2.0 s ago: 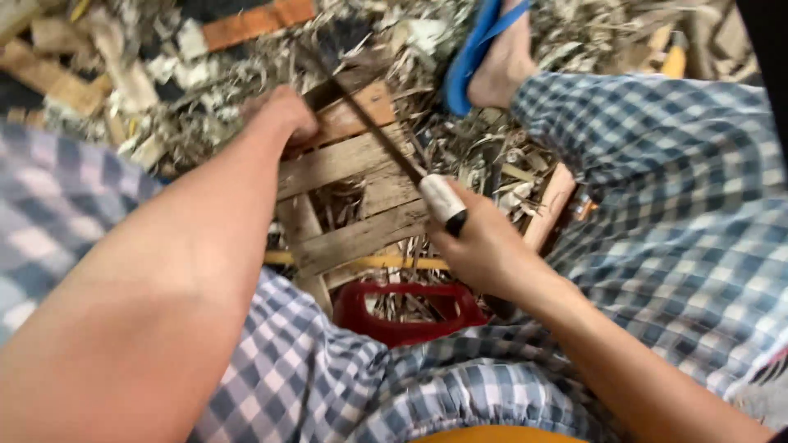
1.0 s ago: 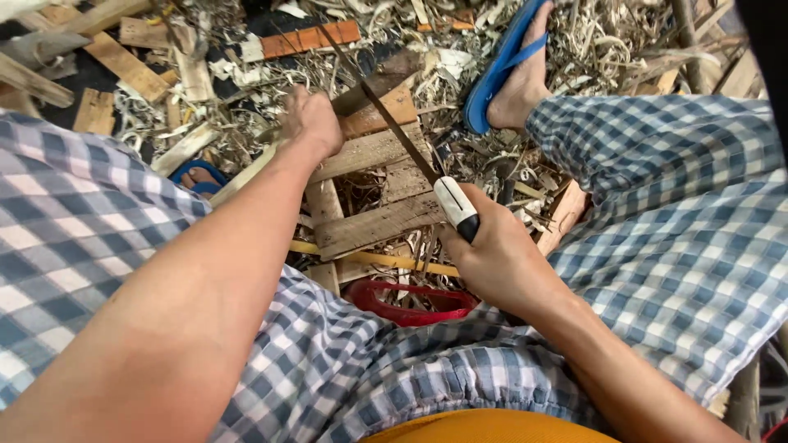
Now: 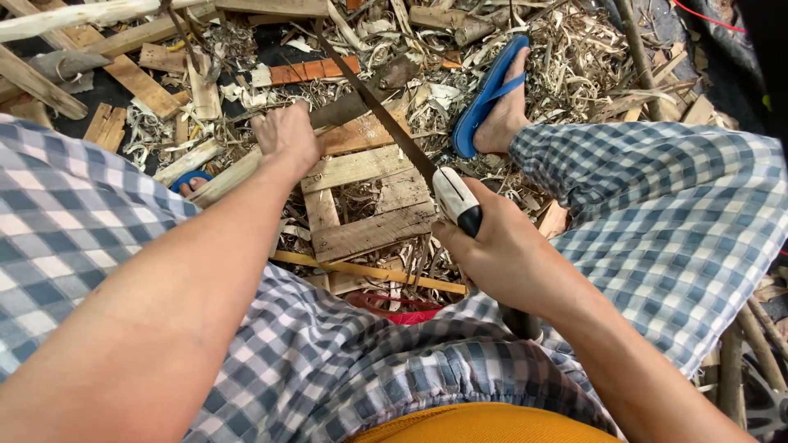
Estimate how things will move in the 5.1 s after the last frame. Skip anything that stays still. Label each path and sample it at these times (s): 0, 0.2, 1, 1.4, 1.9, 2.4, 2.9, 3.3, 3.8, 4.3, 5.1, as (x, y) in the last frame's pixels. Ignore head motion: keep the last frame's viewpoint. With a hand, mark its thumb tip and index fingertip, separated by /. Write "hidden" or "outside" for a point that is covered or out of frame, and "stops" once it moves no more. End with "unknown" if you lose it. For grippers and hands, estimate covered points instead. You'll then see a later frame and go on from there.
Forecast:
hand saw with black and white handle: (416, 155) (408, 161) (397, 187) (402, 198) (377, 170) (379, 167) (382, 176) (405, 197) (398, 200) (401, 201) (397, 195)
partly peeled wooden branch: (318, 118) (319, 128) (325, 150) (336, 153) (341, 158) (343, 154) (340, 158) (333, 159) (340, 166) (343, 160) (346, 156)
left hand: (303, 144)/(303, 129) (309, 157)/(301, 129) (333, 164)/(309, 132) (339, 162)/(311, 170) (325, 184)/(310, 159) (322, 183)/(313, 160) (326, 185)/(311, 157) (317, 192)/(308, 176) (326, 193)/(318, 162) (318, 192)/(313, 166) (316, 188)/(312, 162)
right hand: (441, 235)/(436, 207) (432, 234)/(430, 204) (421, 247)/(426, 213) (427, 259)/(429, 234) (403, 227)/(402, 211) (404, 224)/(401, 202) (403, 227)/(403, 203) (428, 252)/(420, 230) (413, 253)/(410, 232) (411, 251)/(416, 226) (408, 247)/(407, 229)

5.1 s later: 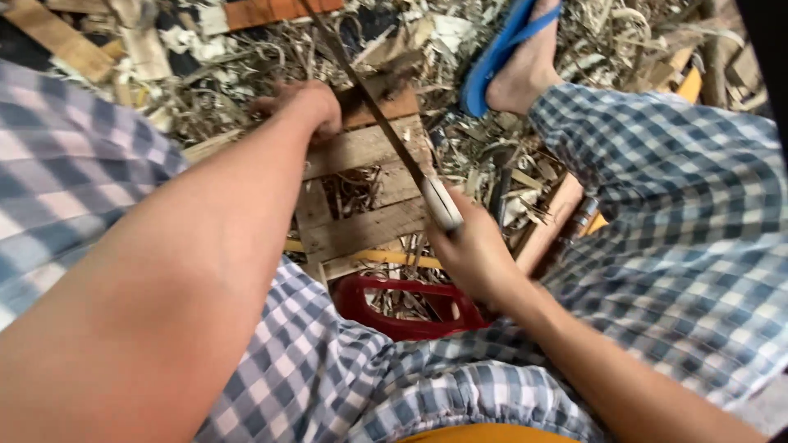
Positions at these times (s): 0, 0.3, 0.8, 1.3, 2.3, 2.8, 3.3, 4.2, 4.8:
hand saw with black and white handle: (409, 161) (372, 125) (411, 176) (420, 168) (428, 197) (429, 199) (431, 180) (390, 138) (392, 146)
partly peeled wooden branch: (343, 102) (341, 114) (322, 104) (343, 106) (338, 112) (338, 108) (341, 108) (344, 120) (344, 119)
left hand: (310, 143)/(303, 109) (311, 145)/(305, 122) (298, 133)/(290, 128) (324, 137)/(307, 108) (309, 154)/(298, 141) (314, 137)/(307, 123) (310, 139)/(307, 113) (316, 153)/(312, 110) (317, 149)/(311, 126)
right hand: (421, 222)/(420, 200) (393, 178)/(398, 141) (438, 239)/(432, 212) (446, 238)/(440, 215) (441, 256)/(436, 224) (442, 258)/(438, 224) (457, 252)/(451, 230) (402, 197)/(399, 171) (416, 215)/(412, 171)

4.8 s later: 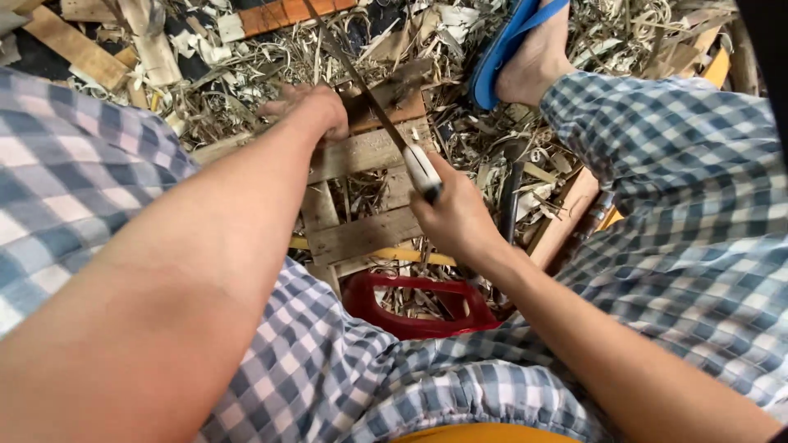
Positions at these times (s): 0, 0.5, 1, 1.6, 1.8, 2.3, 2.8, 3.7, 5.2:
hand saw with black and white handle: (394, 134) (398, 120) (395, 122) (424, 163) (388, 122) (420, 172) (424, 152) (431, 173) (401, 141)
partly peeled wooden branch: (348, 108) (364, 103) (357, 102) (343, 89) (345, 101) (337, 95) (351, 99) (346, 94) (330, 101)
left hand: (322, 138)/(316, 116) (334, 134)/(330, 110) (327, 133)/(318, 126) (315, 115)/(312, 106) (330, 135)/(312, 106) (315, 125)/(315, 120) (328, 144)/(316, 98) (317, 122)/(313, 103) (327, 126)/(311, 60)
right hand: (419, 204)/(415, 160) (415, 184)/(415, 137) (409, 188)/(409, 155) (443, 219)/(437, 187) (408, 183)/(407, 152) (441, 226)/(433, 194) (443, 216)/(435, 184) (451, 234)/(448, 197) (422, 217)/(424, 160)

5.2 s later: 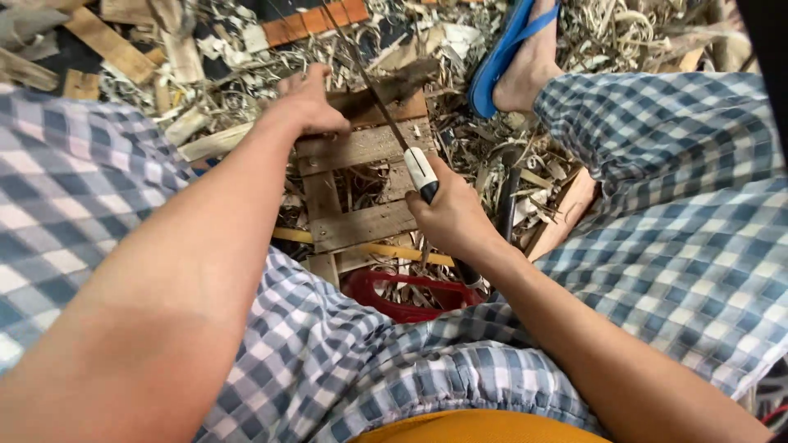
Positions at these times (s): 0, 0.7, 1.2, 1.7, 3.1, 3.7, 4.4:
hand saw with black and white handle: (398, 134) (405, 122) (397, 117) (403, 116) (428, 112) (421, 112) (409, 118)
partly peeled wooden branch: (335, 107) (254, 109) (250, 114) (267, 114) (247, 111) (256, 123) (265, 133)
left hand: (331, 129)/(320, 70) (143, 94)/(186, 112) (138, 109)/(150, 127) (166, 123)/(200, 141) (157, 148)/(157, 149) (152, 140)/(176, 133) (184, 137)/(199, 141)
right hand: (416, 205)/(419, 154) (418, 193)/(421, 163) (419, 184)/(418, 165) (421, 183)/(423, 162) (469, 145)/(469, 173) (426, 178)/(436, 169) (425, 185)/(427, 177)

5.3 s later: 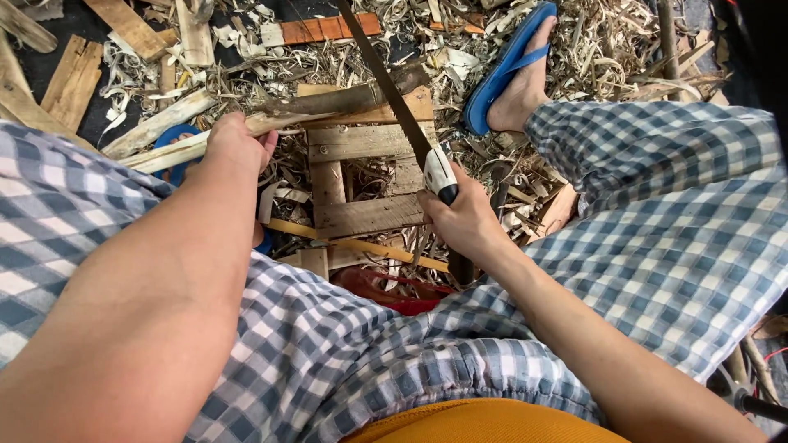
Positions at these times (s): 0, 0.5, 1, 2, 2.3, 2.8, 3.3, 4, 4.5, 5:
hand saw with black and white handle: (417, 138) (416, 140) (432, 132) (424, 128) (424, 129) (427, 136) (426, 139) (432, 152) (438, 163) (443, 174)
partly peeled wooden branch: (273, 119) (275, 115) (266, 112) (281, 135) (277, 138) (276, 126) (284, 137) (360, 125) (360, 119) (357, 118)
left hand: (230, 117)/(242, 131) (270, 133)/(249, 124) (248, 134)/(232, 126) (265, 169)/(243, 157) (268, 175)/(241, 158) (264, 155)/(249, 132) (329, 149)/(334, 90) (337, 136)/(342, 106) (341, 130)/(330, 109) (332, 127)/(334, 131)
right hand: (427, 196)/(430, 166) (428, 201)/(437, 164) (438, 191)/(438, 186) (431, 171)/(446, 154) (436, 175)/(440, 169) (437, 184)/(441, 171) (434, 188)/(439, 181) (443, 201)/(442, 189) (448, 209)/(448, 209) (452, 227)/(457, 221)

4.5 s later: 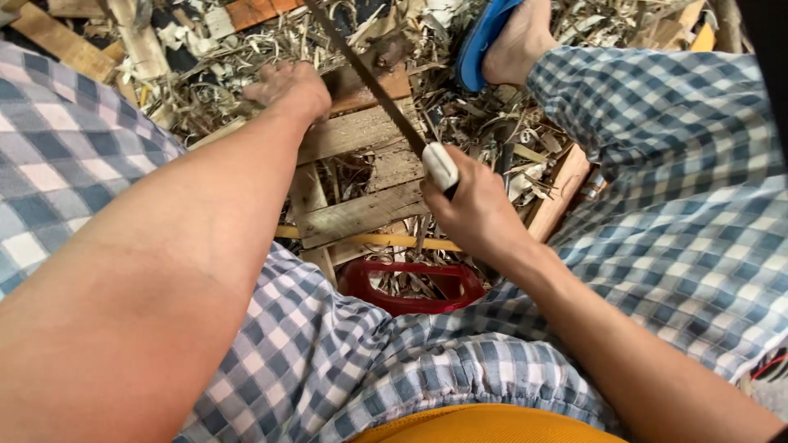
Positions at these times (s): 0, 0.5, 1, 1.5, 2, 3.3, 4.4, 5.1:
hand saw with black and white handle: (412, 135) (420, 147) (405, 127) (395, 115) (390, 112) (399, 135) (412, 115) (398, 137)
partly peeled wooden branch: (330, 84) (327, 83) (331, 88) (318, 86) (331, 85) (328, 97) (237, 94) (250, 122)
left hand: (311, 101)/(295, 78) (301, 99)/(305, 103) (295, 83)/(259, 80) (302, 124)/(296, 115) (321, 108)/(307, 108) (326, 114)/(312, 107) (318, 93)/(304, 50) (319, 110)/(318, 92)
right hand: (430, 186)/(430, 185) (436, 205)/(441, 197) (425, 186)/(422, 170) (416, 174)/(411, 163) (415, 174)/(406, 170) (418, 188)/(413, 170) (429, 180)/(426, 157) (417, 188)/(413, 158)

